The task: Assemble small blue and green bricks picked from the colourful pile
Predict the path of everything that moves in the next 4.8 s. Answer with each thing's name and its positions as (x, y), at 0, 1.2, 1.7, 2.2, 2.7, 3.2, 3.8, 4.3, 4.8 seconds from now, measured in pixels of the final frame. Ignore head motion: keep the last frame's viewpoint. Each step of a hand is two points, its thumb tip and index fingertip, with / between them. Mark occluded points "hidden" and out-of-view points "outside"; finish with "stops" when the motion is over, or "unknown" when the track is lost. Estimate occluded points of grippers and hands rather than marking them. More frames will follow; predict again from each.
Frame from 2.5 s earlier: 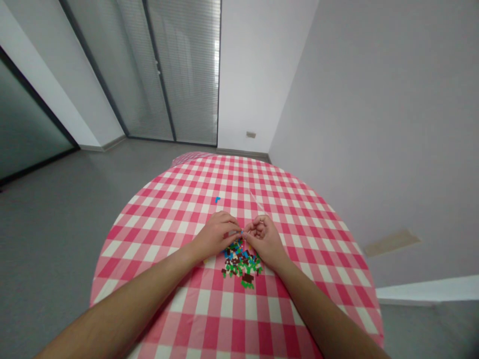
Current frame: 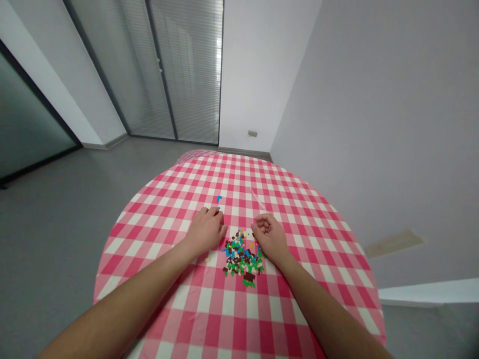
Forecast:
left hand: (225, 224)/(221, 222) (227, 217)/(222, 206) (227, 216)/(222, 203) (227, 215)/(223, 203) (227, 215)/(222, 202) (227, 215)/(222, 202) (227, 215)/(221, 202) (225, 216)/(226, 214) (228, 220)/(230, 220)
right hand: (253, 225)/(256, 221) (253, 224)/(255, 220) (253, 224)/(254, 221) (253, 224)/(254, 222) (252, 225)/(253, 221) (253, 226)/(253, 222) (255, 226)/(251, 225) (250, 251)/(244, 256) (249, 259)/(244, 260)

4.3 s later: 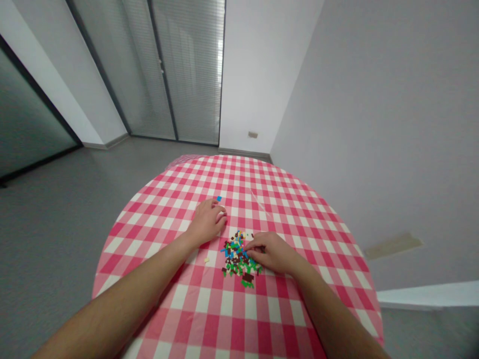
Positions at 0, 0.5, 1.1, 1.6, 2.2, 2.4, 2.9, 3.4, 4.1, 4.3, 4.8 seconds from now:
small blue brick: hidden (244, 257) (244, 235) (220, 209) (218, 209) (217, 209) (216, 208) (217, 207) (217, 205) stops
left hand: (225, 216)/(225, 214) (228, 221)/(230, 220) (242, 233)/(244, 232) (218, 209)/(218, 211) (217, 210)/(220, 208) (217, 210)/(219, 213) (218, 208)/(219, 204) (218, 209)/(215, 210) (219, 211)/(220, 214) stops
right hand: (249, 252)/(244, 257) (248, 259)/(243, 260) (245, 234)/(243, 234) (251, 227)/(247, 225) stops

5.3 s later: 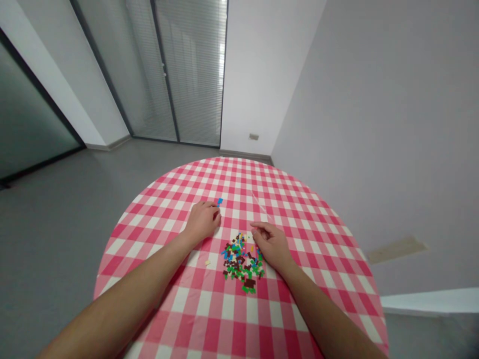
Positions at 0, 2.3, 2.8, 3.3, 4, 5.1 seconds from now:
small blue brick: hidden (228, 257) (222, 223) (219, 215) (220, 213) (223, 208)
left hand: (219, 213)/(220, 216) (226, 261)/(228, 265) (222, 223)/(220, 227) (216, 217)/(217, 221) (220, 214)/(216, 219) (224, 219)/(222, 215)
right hand: (254, 229)/(250, 226) (256, 240)/(253, 229) stops

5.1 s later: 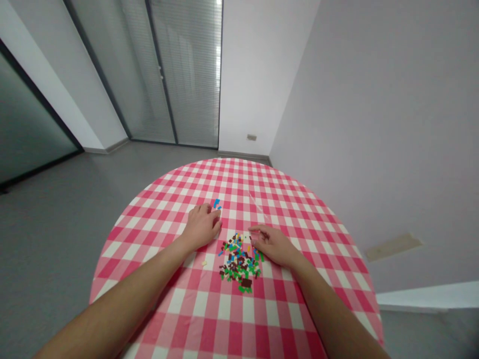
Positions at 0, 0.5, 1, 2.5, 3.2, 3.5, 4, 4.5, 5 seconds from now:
small blue brick: (221, 253) (221, 253) (221, 253) (223, 250) (210, 207) (210, 207) (212, 209) (212, 205) (212, 205)
left hand: (220, 220)/(219, 216) (221, 220)/(218, 210) (223, 219)/(222, 206) (219, 249)/(221, 254) (210, 208)/(210, 210) (207, 209)/(210, 209) (206, 212)/(212, 212) (206, 212)/(210, 197) (209, 212)/(212, 200)

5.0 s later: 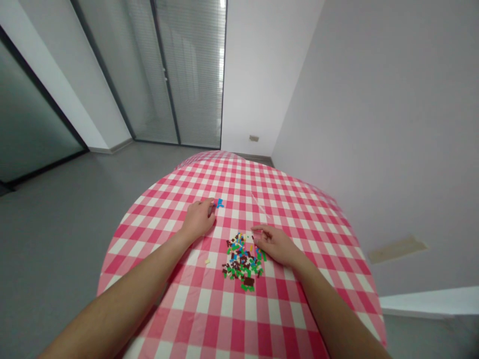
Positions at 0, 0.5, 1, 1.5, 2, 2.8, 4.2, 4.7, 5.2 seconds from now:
small blue brick: hidden hidden hidden hidden (236, 252) (234, 238) (244, 242) stops
left hand: (212, 212)/(215, 200) (216, 213)/(218, 197) (233, 236)/(235, 236) (236, 251)/(239, 251) (236, 254)/(238, 255) (231, 240)/(233, 242) (241, 242)/(244, 245) stops
right hand: (255, 239)/(252, 231) (255, 239)/(251, 231) (255, 240)/(251, 232) (257, 242)/(252, 241) (259, 251)/(253, 252) (258, 250)/(251, 251) (248, 242)/(247, 246) stops

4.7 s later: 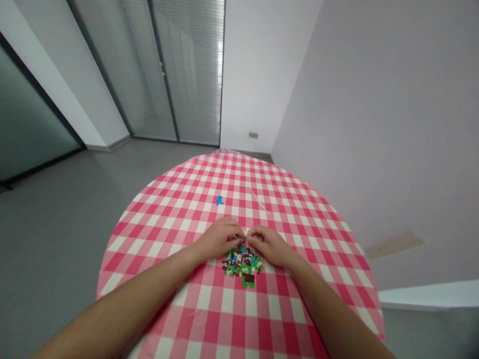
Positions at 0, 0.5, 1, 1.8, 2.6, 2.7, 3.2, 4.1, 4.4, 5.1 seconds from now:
small blue brick: (245, 238) (245, 239) (213, 203) (213, 206) (215, 206) (216, 205) (218, 202) stops
left hand: (242, 239)/(245, 242) (243, 239)/(246, 242) (214, 205)/(214, 208) (209, 208)/(211, 208) (211, 210)/(216, 208) (211, 211)/(217, 208) (214, 212)/(219, 212) (230, 256)/(235, 260) (233, 259)/(238, 262) (238, 258)/(239, 264)
right hand: (249, 239)/(248, 244) (249, 238)/(247, 243) (253, 229)/(248, 223) (254, 230)/(249, 223) (254, 230)/(249, 223) (254, 230)/(249, 223) (254, 231)/(249, 225) (253, 238)/(248, 239) (253, 237)/(248, 238) (253, 236)/(248, 235)

